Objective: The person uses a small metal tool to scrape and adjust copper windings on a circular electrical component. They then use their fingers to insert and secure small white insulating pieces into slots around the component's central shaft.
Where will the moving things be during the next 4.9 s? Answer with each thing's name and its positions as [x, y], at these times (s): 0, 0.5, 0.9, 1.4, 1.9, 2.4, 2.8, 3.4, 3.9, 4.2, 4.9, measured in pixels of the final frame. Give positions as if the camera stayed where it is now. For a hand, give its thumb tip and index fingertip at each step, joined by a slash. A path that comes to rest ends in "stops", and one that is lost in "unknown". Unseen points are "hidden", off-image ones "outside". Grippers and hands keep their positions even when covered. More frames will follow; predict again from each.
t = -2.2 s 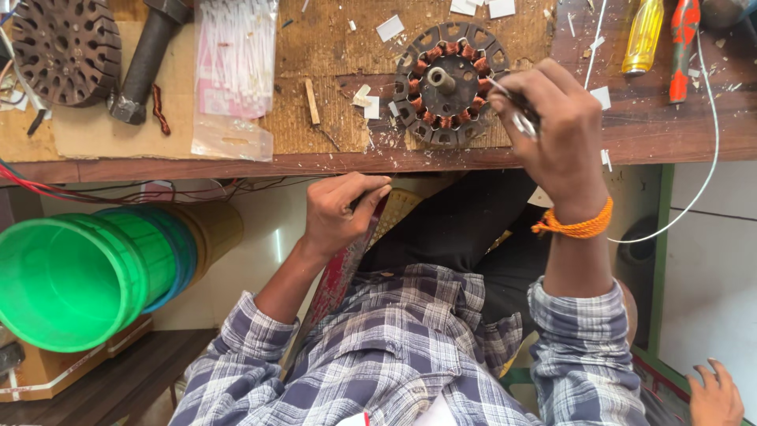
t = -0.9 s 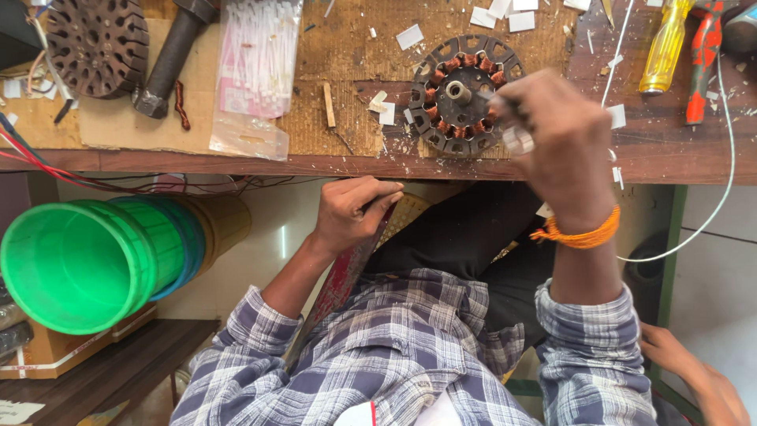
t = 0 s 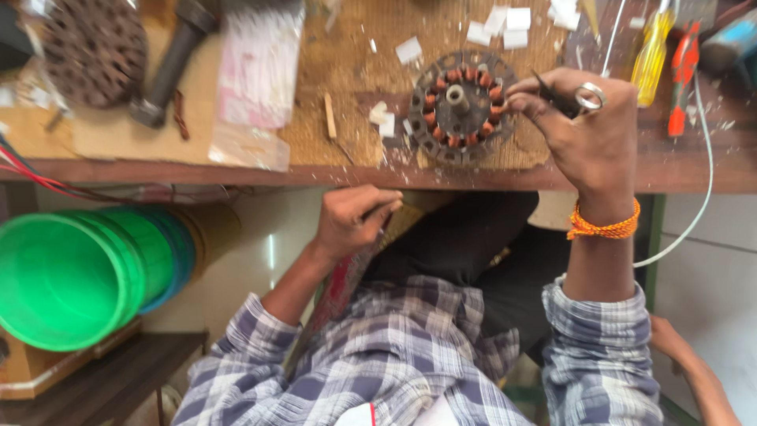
metal scissors: [568, 99] outside [604, 240] [514, 280] [530, 292] [588, 314] [593, 329] [529, 304] [494, 269] [429, 217] [516, 312]
left hand: [393, 206]/[393, 199] [388, 201]/[387, 192] [378, 173]/[376, 168] [254, 161]/[257, 162] [460, 251]/[458, 244] [471, 221]/[478, 182] [450, 191]/[452, 169] [421, 184]/[421, 174] [400, 179]/[406, 168] [383, 183]/[385, 172] [412, 183]/[421, 162]
right hand: [516, 101]/[517, 91] outside [556, 218]/[526, 216] [503, 256]/[498, 231] [518, 289]/[523, 264] [578, 319]/[582, 304] [580, 340]/[616, 310] [526, 323]/[541, 295] [497, 287]/[498, 249] [437, 248]/[436, 205] [519, 321]/[522, 299]

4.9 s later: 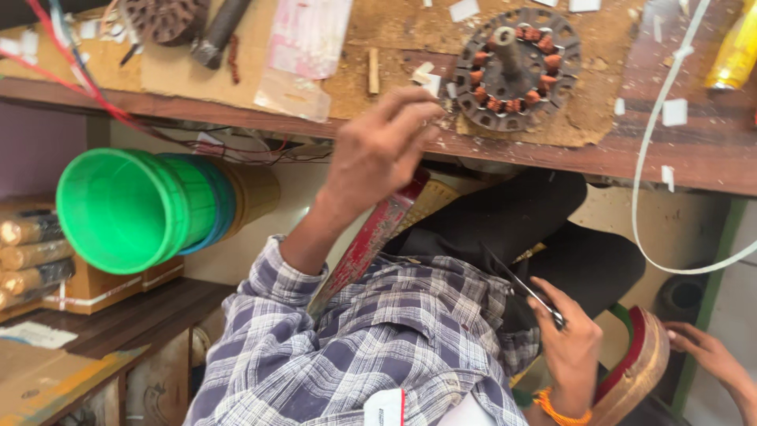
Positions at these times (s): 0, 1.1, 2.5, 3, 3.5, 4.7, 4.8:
metal scissors: [530, 293] [544, 268] [464, 156] [431, 162] [507, 222] [515, 192] [502, 180]
left hand: [429, 130]/[439, 104] [436, 124]/[448, 108] [422, 140]/[415, 137] [413, 143]/[412, 140] [433, 142]/[448, 109] [455, 155]/[460, 170] [450, 162]/[457, 175]
right hand: [531, 302]/[539, 281] [536, 274]/[531, 264] [463, 170]/[469, 144] [438, 170]/[440, 144] [491, 223]/[498, 207] [504, 199]/[515, 185] [498, 186]/[508, 176]

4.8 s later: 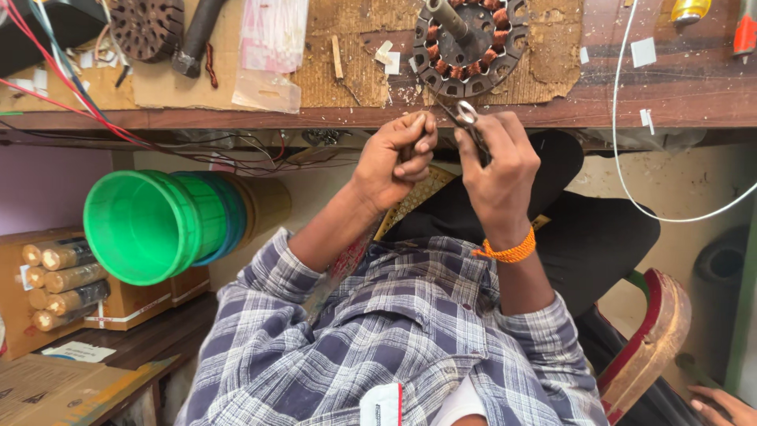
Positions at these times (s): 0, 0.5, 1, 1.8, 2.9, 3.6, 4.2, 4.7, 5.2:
metal scissors: [465, 123] [442, 105] [481, 139] [455, 118] [423, 113] [489, 174] [535, 209] [501, 214] [451, 131]
left hand: [418, 118]/[425, 129] [404, 113]/[411, 124] [403, 101]/[409, 58] [405, 112]/[416, 121] [412, 112]/[422, 122] [399, 96]/[394, 51] [421, 89]/[421, 34] [429, 82]/[426, 72] [413, 83]/[414, 80]
right hand: [463, 130]/[469, 117] [443, 116]/[444, 104] [469, 148]/[474, 134] [451, 123]/[457, 110] [427, 120]/[427, 105] [478, 178]/[480, 169] [530, 190]/[526, 190] [493, 220]/[496, 208] [436, 139]/[445, 111]

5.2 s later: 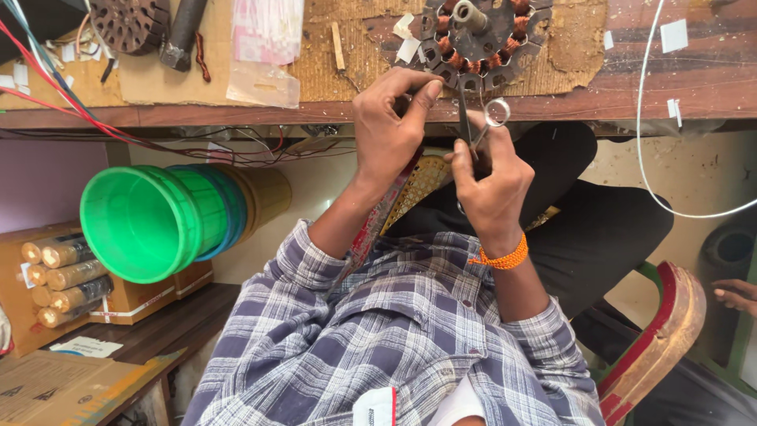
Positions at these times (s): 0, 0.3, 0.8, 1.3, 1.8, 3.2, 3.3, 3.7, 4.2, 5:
metal scissors: [475, 133] [468, 116] [482, 131] [451, 118] [463, 101] [551, 173] [548, 175] [534, 178] [523, 147] [455, 90]
left hand: [436, 81]/[436, 78] [424, 86]/[421, 89] [428, 90]/[428, 83] [422, 96]/[418, 92] [417, 96]/[415, 94] [443, 89]/[444, 100] [433, 98]/[438, 102] [422, 95]/[449, 73] [438, 78]/[443, 98] [425, 81]/[435, 97]
right hand: [458, 141]/[469, 111] [466, 132]/[473, 103] [475, 133]/[482, 132] [451, 126]/[457, 106] [460, 109]/[467, 90] [546, 169]/[545, 166] [542, 173]/[539, 171] [528, 176]/[526, 174] [514, 152]/[514, 150] [457, 105]/[464, 93]

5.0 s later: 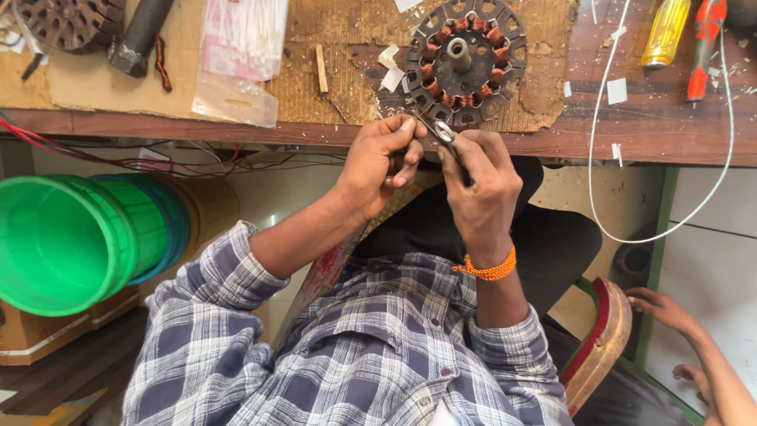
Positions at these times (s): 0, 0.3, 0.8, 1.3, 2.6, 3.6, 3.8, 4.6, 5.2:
metal scissors: [442, 134] [438, 134] [482, 170] [501, 195] [539, 221] [479, 146] [481, 144] [477, 165] [605, 53]
circular stator with copper windings: [465, 62] [465, 62] [465, 62] [465, 62] [470, 83] [477, 83] stops
left hand: [409, 120]/[418, 136] [405, 118]/[416, 135] [430, 144]/[441, 150] [396, 103]/[394, 93] [427, 123]/[448, 114] [431, 138]/[433, 158] [430, 139]/[434, 158] [440, 156]/[444, 176] [462, 88]/[527, 30]
right hand: [444, 148]/[452, 138] [438, 148]/[448, 143] [476, 175]/[481, 163] [491, 198]/[497, 187] [532, 215]/[536, 210] [480, 153]/[487, 143] [481, 147]/[488, 138] [464, 176]/[471, 161] [684, 68]/[675, 56]

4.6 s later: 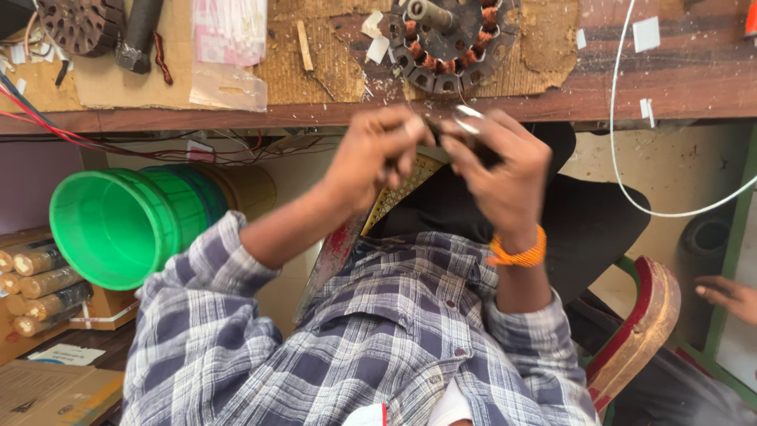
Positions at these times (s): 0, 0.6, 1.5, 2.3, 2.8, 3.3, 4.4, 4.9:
metal scissors: [461, 128] outside outside outside outside outside outside hidden
left hand: [420, 121]/[426, 142] [420, 41]/outside [468, 223]/[483, 224] [497, 190]/[495, 204] [495, 171]/[490, 180] [487, 179]/[485, 179] [476, 173]/[481, 173] [371, 92]/[374, 75]
right hand: [447, 141]/[453, 124] outside [647, 273]/[658, 270] [647, 248]/[648, 250] [658, 255]/[658, 257] [650, 256]/[648, 257] [659, 256]/[657, 254] [470, 179]/[477, 173]

